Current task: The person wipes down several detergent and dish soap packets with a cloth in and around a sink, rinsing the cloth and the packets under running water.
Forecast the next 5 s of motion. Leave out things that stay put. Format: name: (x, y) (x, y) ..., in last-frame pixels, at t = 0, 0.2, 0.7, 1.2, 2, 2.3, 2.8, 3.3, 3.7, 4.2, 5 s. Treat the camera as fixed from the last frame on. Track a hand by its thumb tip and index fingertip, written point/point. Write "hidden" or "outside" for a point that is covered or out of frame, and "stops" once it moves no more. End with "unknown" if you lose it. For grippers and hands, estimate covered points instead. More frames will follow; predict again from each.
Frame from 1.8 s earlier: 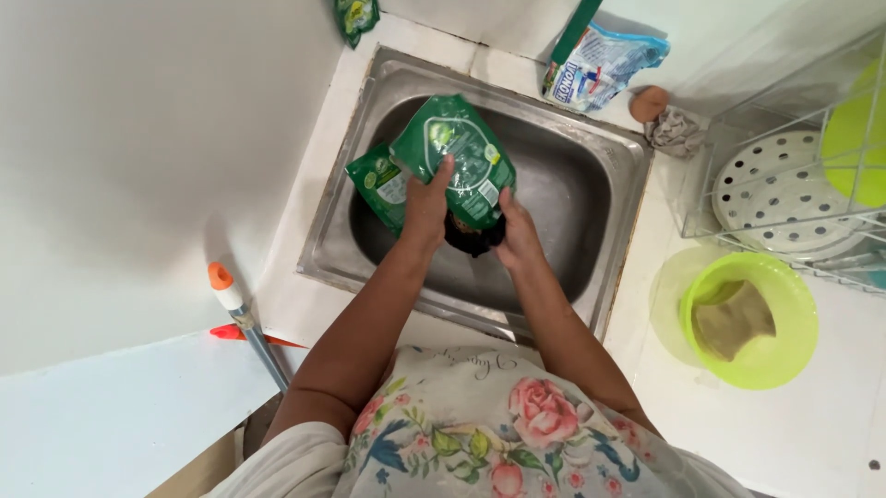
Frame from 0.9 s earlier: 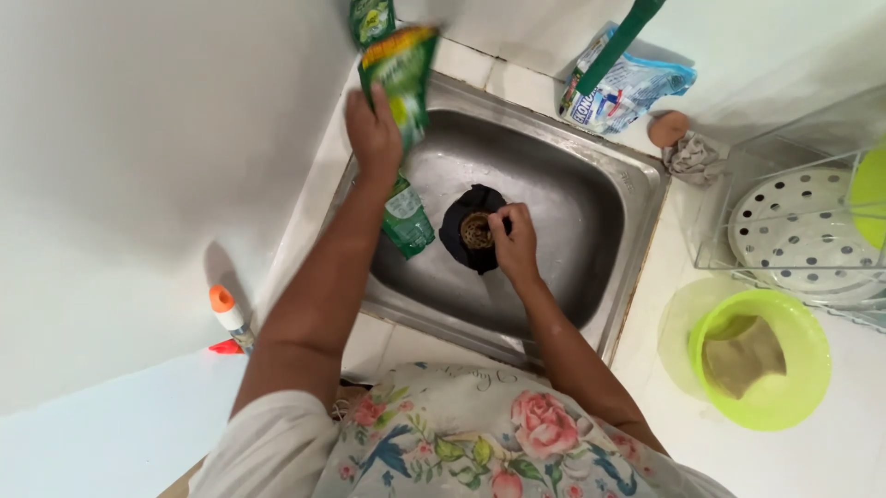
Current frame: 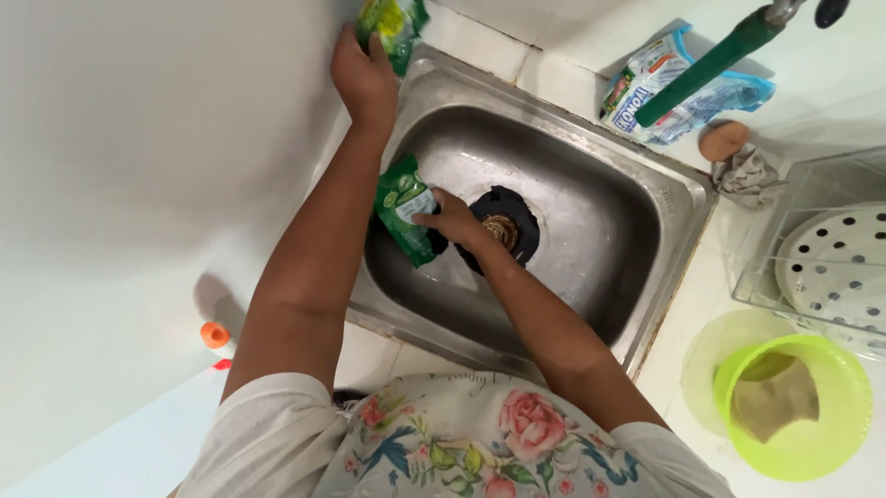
large green dish soap pouch: (393, 25) (383, 23) (430, 122) stops
small green dish soap pouch: (410, 210) (416, 220) (502, 205) (490, 229) (492, 224) (515, 243) (513, 255) (501, 215) (488, 213) (494, 217) (508, 216)
small black cloth: (438, 241) (441, 248) hidden hidden (516, 237) (541, 197) (507, 203) (473, 209) (497, 222) (515, 275) (491, 221)
left hand: (375, 39)/(368, 36) (385, 36)/(351, 12) (397, 123)/(417, 113) (473, 206)/(488, 204) (465, 199)/(484, 196) (492, 210)/(511, 209) (501, 212)/(514, 204) (462, 193)/(491, 195) (447, 192)/(478, 186) (448, 174)/(478, 171) (451, 192)/(509, 196)
right hand: (413, 220)/(419, 195) (426, 220)/(427, 201) (507, 203)/(501, 196) (502, 213)/(500, 208) (507, 234)/(511, 214) (531, 204)/(552, 173) (494, 202)/(488, 184) (476, 251)/(467, 217) (493, 259)/(493, 229) (518, 237)/(496, 233) (489, 259)/(486, 225)

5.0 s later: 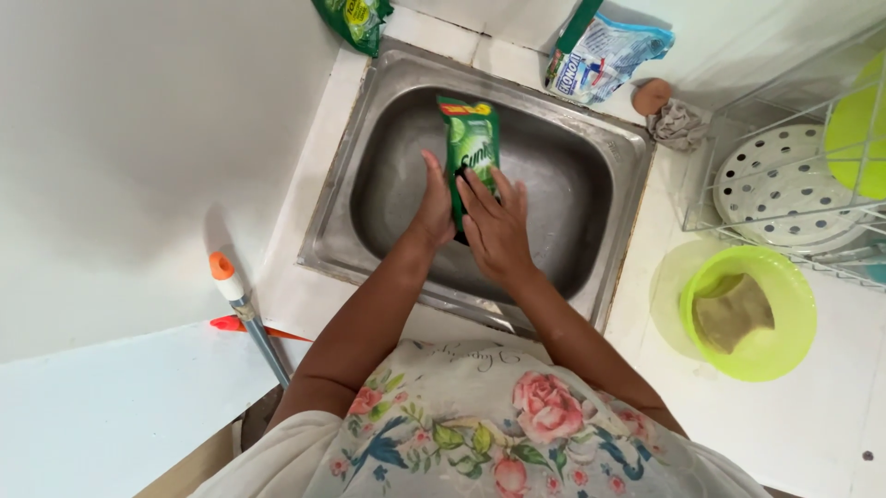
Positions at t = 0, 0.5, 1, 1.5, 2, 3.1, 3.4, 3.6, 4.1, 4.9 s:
small green dish soap pouch: (472, 155) (479, 154) (468, 183) (458, 164) (458, 175) (455, 177) (454, 167) (459, 171) (478, 178) (435, 146)
small black cloth: (464, 176) (461, 176) (459, 176) (457, 176) (513, 184) (499, 215) (495, 191) (485, 183) stops
left hand: (422, 150)/(483, 152) (434, 157)/(482, 157) (463, 186)/(477, 162) (447, 171)/(465, 170) (439, 162)/(459, 159) (444, 177)/(459, 162) (441, 181)/(466, 164) (446, 185)/(470, 170) (460, 189)/(482, 179) (411, 130)/(418, 130)
right hand: (464, 216)/(459, 180) (446, 213)/(460, 161) (486, 157)/(480, 144) (456, 215)/(459, 182) (510, 195)/(519, 186) (502, 216)/(502, 204) (504, 207)/(501, 186) (492, 196)/(484, 183) (509, 185)/(490, 183) (478, 179)/(481, 206)

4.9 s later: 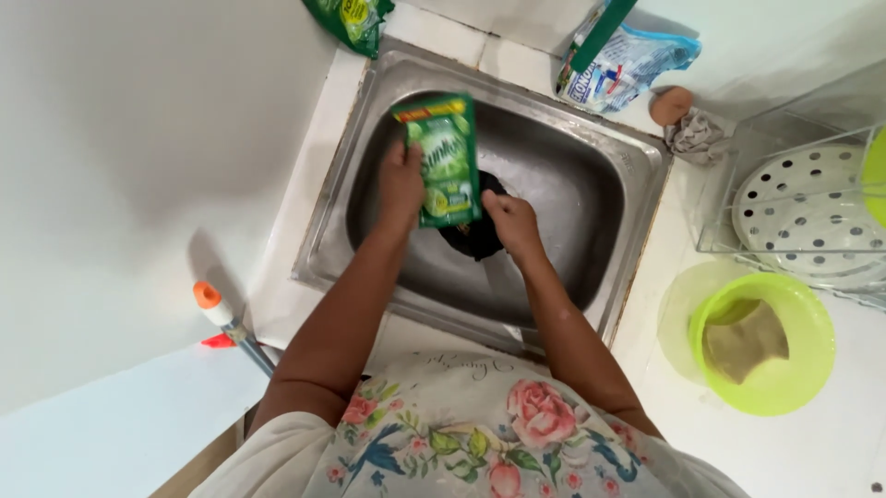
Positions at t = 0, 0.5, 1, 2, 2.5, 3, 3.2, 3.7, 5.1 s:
small green dish soap pouch: (442, 159) outside outside (419, 24) stops
small black cloth: (490, 198) (514, 198) (511, 29) (611, 106) (562, 133) (530, 151) (521, 156) (482, 187) (485, 176)
left hand: (418, 143)/(425, 143) outside outside (439, 89)/(416, 88) (511, 113)/(519, 124) (514, 111)/(517, 114) (477, 124)/(498, 137) (482, 164)/(484, 165) (456, 153)/(470, 163)
right hand: (483, 191)/(486, 217) (519, 197)/(520, 179) (490, 57)/(505, 23) (656, 64)/(656, 43) unknown

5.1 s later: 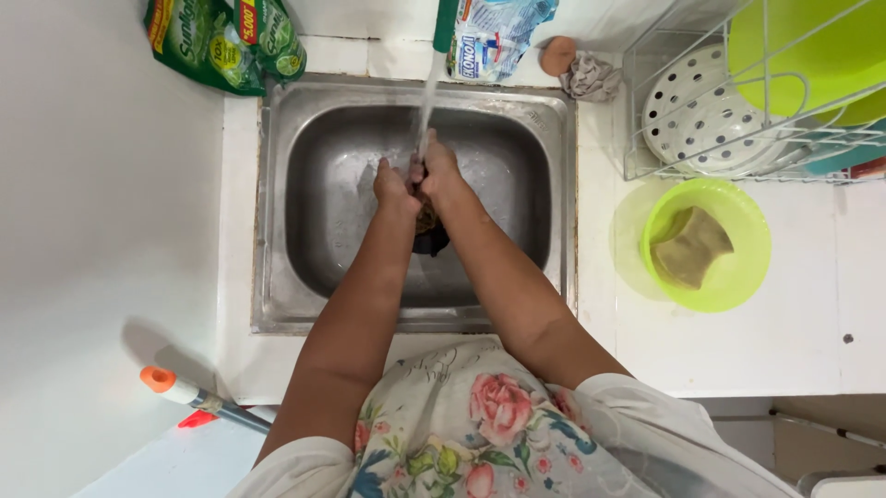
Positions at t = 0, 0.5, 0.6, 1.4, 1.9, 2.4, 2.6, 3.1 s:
small black cloth: (418, 173) (431, 172) (432, 173) (440, 185) (445, 194) (448, 195) (449, 196) (538, 143)
left hand: (381, 158)/(400, 164) (390, 146)/(406, 153) (404, 145)/(412, 148) (412, 166)/(419, 180) (422, 195)/(417, 199) (416, 223)/(409, 225) (404, 219)/(400, 212) (414, 232)/(395, 206)
right hand: (431, 124)/(416, 144) (429, 130)/(423, 147) (444, 116)/(442, 142) unknown

